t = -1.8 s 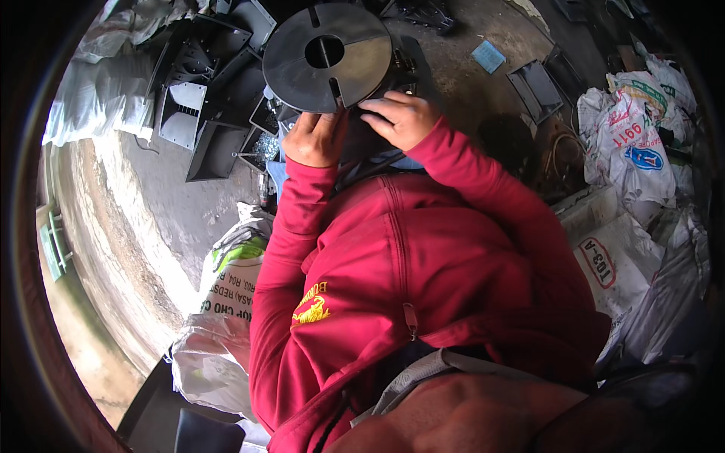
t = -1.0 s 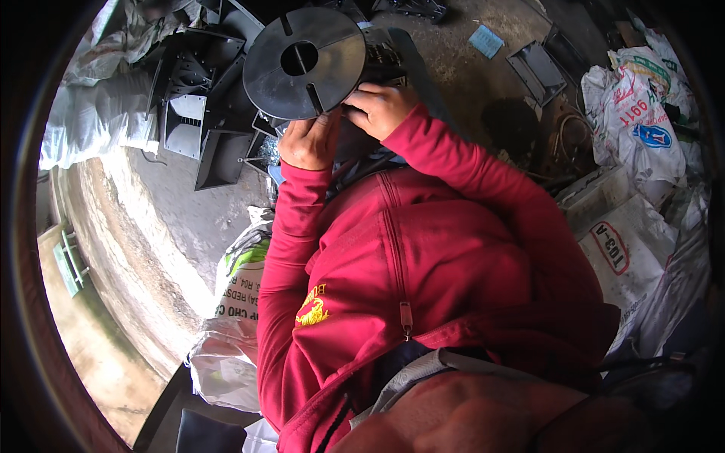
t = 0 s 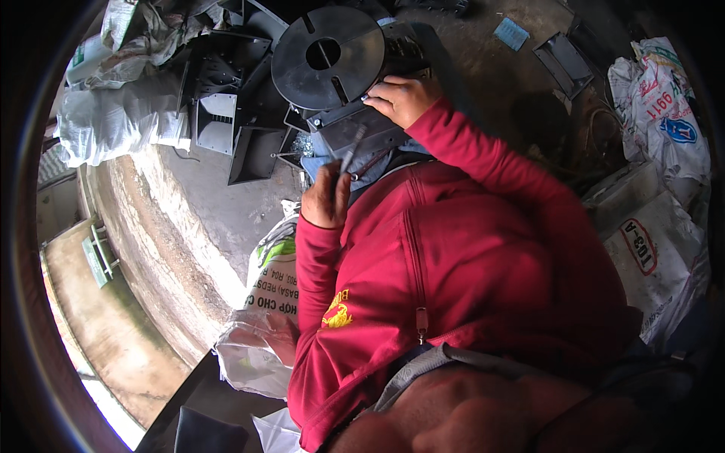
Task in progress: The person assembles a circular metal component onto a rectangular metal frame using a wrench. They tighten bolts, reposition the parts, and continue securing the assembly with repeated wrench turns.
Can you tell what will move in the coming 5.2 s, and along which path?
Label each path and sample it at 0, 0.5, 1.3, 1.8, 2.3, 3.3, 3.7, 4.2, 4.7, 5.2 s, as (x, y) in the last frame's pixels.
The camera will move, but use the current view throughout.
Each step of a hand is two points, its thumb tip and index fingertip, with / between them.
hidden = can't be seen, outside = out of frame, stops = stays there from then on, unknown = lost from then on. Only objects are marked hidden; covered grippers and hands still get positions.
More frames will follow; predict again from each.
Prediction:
metal socket wrench: (352, 149) (341, 121) (353, 113) (334, 130) (336, 128) (357, 141) (342, 119) (355, 110) (335, 125) (351, 110)
left hand: (344, 178)/(339, 160) (342, 149)/(336, 122) (346, 143)/(343, 116) (335, 147)/(322, 126) (332, 151)/(324, 124) (340, 154)/(353, 133) (336, 145)/(334, 116) (344, 141)/(346, 111) (338, 142)/(331, 112) (343, 142)/(340, 109)
right hand: (367, 102)/(369, 95) (366, 103)/(368, 95) (364, 104)/(367, 99) (433, 95)/(402, 18) (422, 89)/(394, 40) unknown

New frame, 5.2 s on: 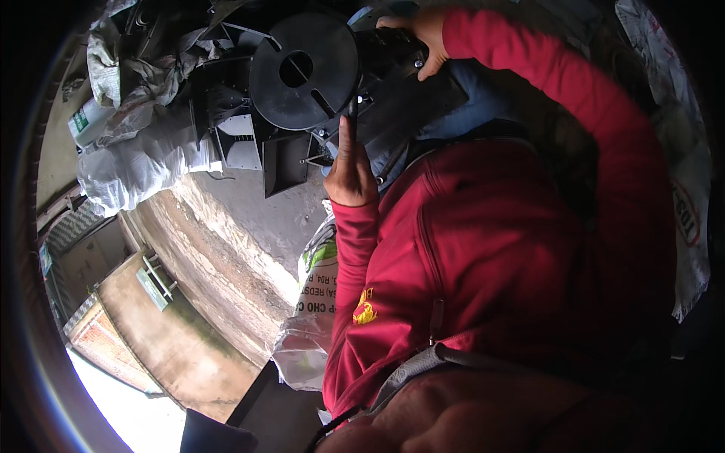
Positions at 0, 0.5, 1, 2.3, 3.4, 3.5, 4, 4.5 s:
metal socket wrench: (352, 116) (360, 142) (365, 92) (345, 122) (336, 124) (375, 133) (330, 134) (354, 115)
left hand: (354, 148)/(340, 119) (363, 153)/(344, 132) (365, 104)/(352, 98) (343, 151)/(339, 127) (337, 151)/(332, 124) (351, 159)/(356, 135) (333, 145)/(325, 119) (346, 143)/(340, 115)

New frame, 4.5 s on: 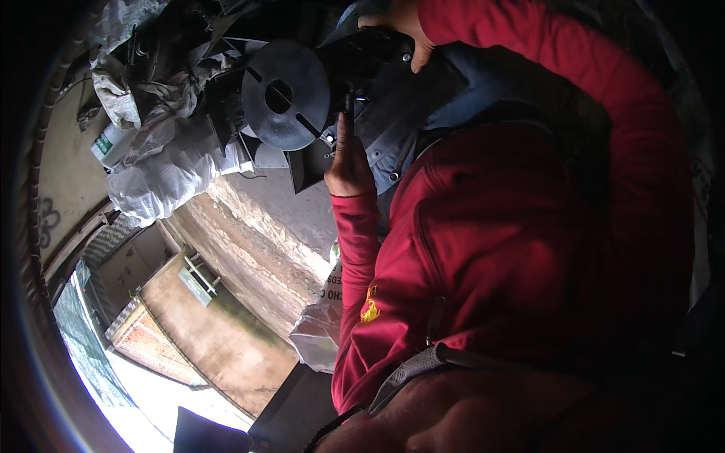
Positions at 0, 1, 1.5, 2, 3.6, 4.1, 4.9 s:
metal socket wrench: (349, 113) (352, 128) (356, 111) (344, 111) (341, 126) (344, 143) (250, 175)
left hand: (347, 140)/(335, 116) (346, 156)/(331, 133) (353, 142)/(337, 123) (350, 143)/(336, 120) (348, 148)/(330, 128) (354, 151)/(338, 126) (267, 177)/(272, 166)
right hand: (417, 70)/(360, 21) (417, 69)/(359, 20) (418, 68)/(360, 19) (419, 71)/(359, 22) (421, 71)/(363, 22) (421, 69)/(361, 20) (431, 48)/(402, 6)

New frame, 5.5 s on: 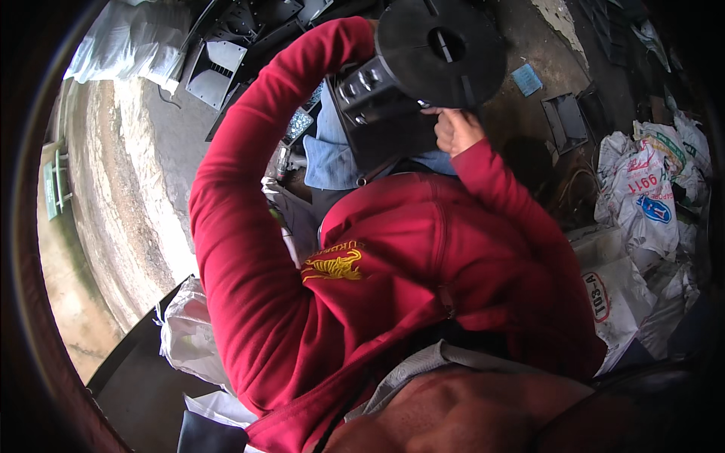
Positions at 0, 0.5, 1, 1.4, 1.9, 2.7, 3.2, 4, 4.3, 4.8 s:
black slotted disc and rectangular frame assembly: (417, 77) (399, 87) (391, 84) (398, 83) (400, 79) (407, 79) (412, 77) (406, 75) stops
metal socket wrench: (342, 133) (392, 169) (388, 171) (394, 167) (403, 165) hidden hidden hidden hidden hidden
handful of silver bolts and nuts: hidden hidden hidden hidden hidden hidden hidden (470, 144) (429, 155) (399, 161)
left hand: (397, 53)/(393, 51) (390, 114)/(390, 105) (370, 101)/(372, 107) (385, 107)/(379, 106) (385, 98)/(376, 108) (331, 119)/(309, 67) (350, 113)/(338, 52) (422, 163)/(418, 161) (413, 154)/(423, 137) (381, 152)/(382, 141)
right hand: (447, 96)/(433, 108) (392, 37)/(391, 44) (458, 99)/(446, 57) (448, 127)/(449, 61) (448, 120)/(458, 58) (457, 118)/(462, 55) (465, 108)/(461, 47) (487, 103)/(440, 106) (439, 103)/(388, 115) (391, 117)/(359, 131)

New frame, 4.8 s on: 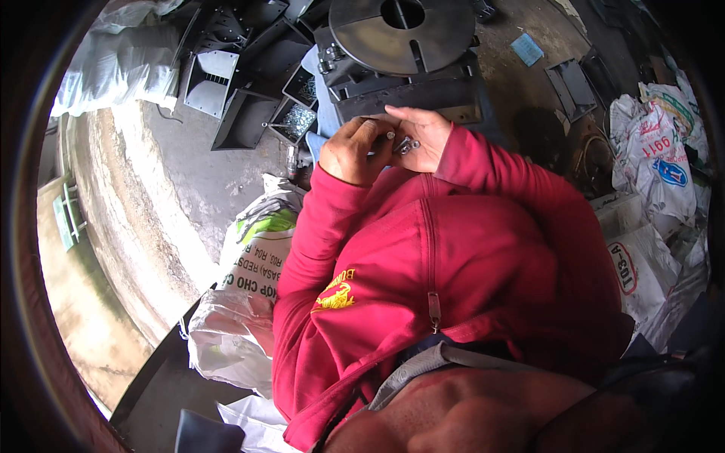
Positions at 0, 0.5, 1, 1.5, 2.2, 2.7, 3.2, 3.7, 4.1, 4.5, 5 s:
handful of silver bolts and nuts: (407, 146) (406, 147) (397, 133) hidden hidden hidden hidden hidden hidden hidden hidden
left hand: (387, 138)/(386, 127) (364, 136)/(356, 127) (306, 113)/(298, 92) (348, 112)/(328, 48) (350, 112)/(327, 51) (321, 143)/(325, 135) (368, 168)/(365, 155) (352, 178)/(347, 163) (344, 188)/(341, 181) (340, 142)/(337, 134) (329, 108)/(314, 106)
right hand: (392, 102)/(361, 120) (380, 128)/(368, 129) (371, 109)/(372, 117) (374, 106)/(372, 112) (367, 101)/(373, 111) (365, 93)/(385, 115) (360, 94)/(381, 111) (358, 94)/(384, 116) (359, 92)/(383, 114) (357, 96)/(374, 110) (357, 98)/(367, 103)

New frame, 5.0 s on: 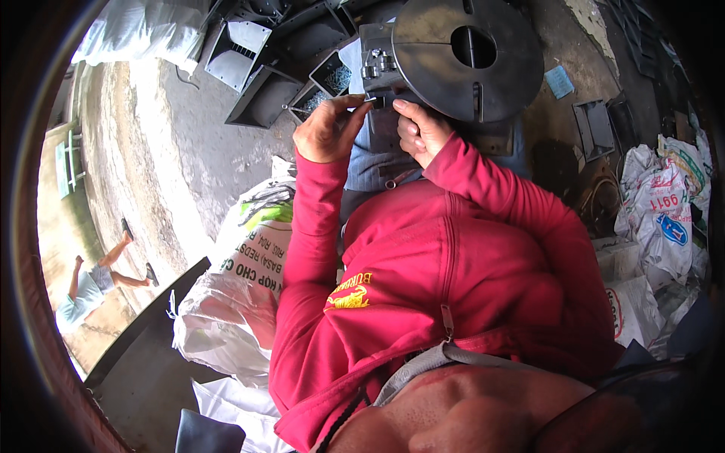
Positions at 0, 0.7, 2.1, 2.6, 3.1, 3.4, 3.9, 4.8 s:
black slotted disc and rectangular frame assembly: (453, 79) (442, 82) (432, 77) (426, 77) (428, 79) (433, 82) (445, 74) (441, 76)
left hand: (367, 109)/(352, 103) (372, 107)/(373, 97) (374, 113)/(367, 100) (366, 110)/(361, 101) (371, 114)/(363, 103) (403, 175)/(398, 167) (413, 167)/(401, 159) (339, 154)/(339, 129)
right hand: (397, 104)/(405, 111) (398, 101)/(400, 112) (393, 98)/(402, 125) (391, 96)/(404, 127) (390, 96)/(398, 117) (388, 100)/(407, 122) (394, 102)/(405, 111) (391, 104)/(399, 112)

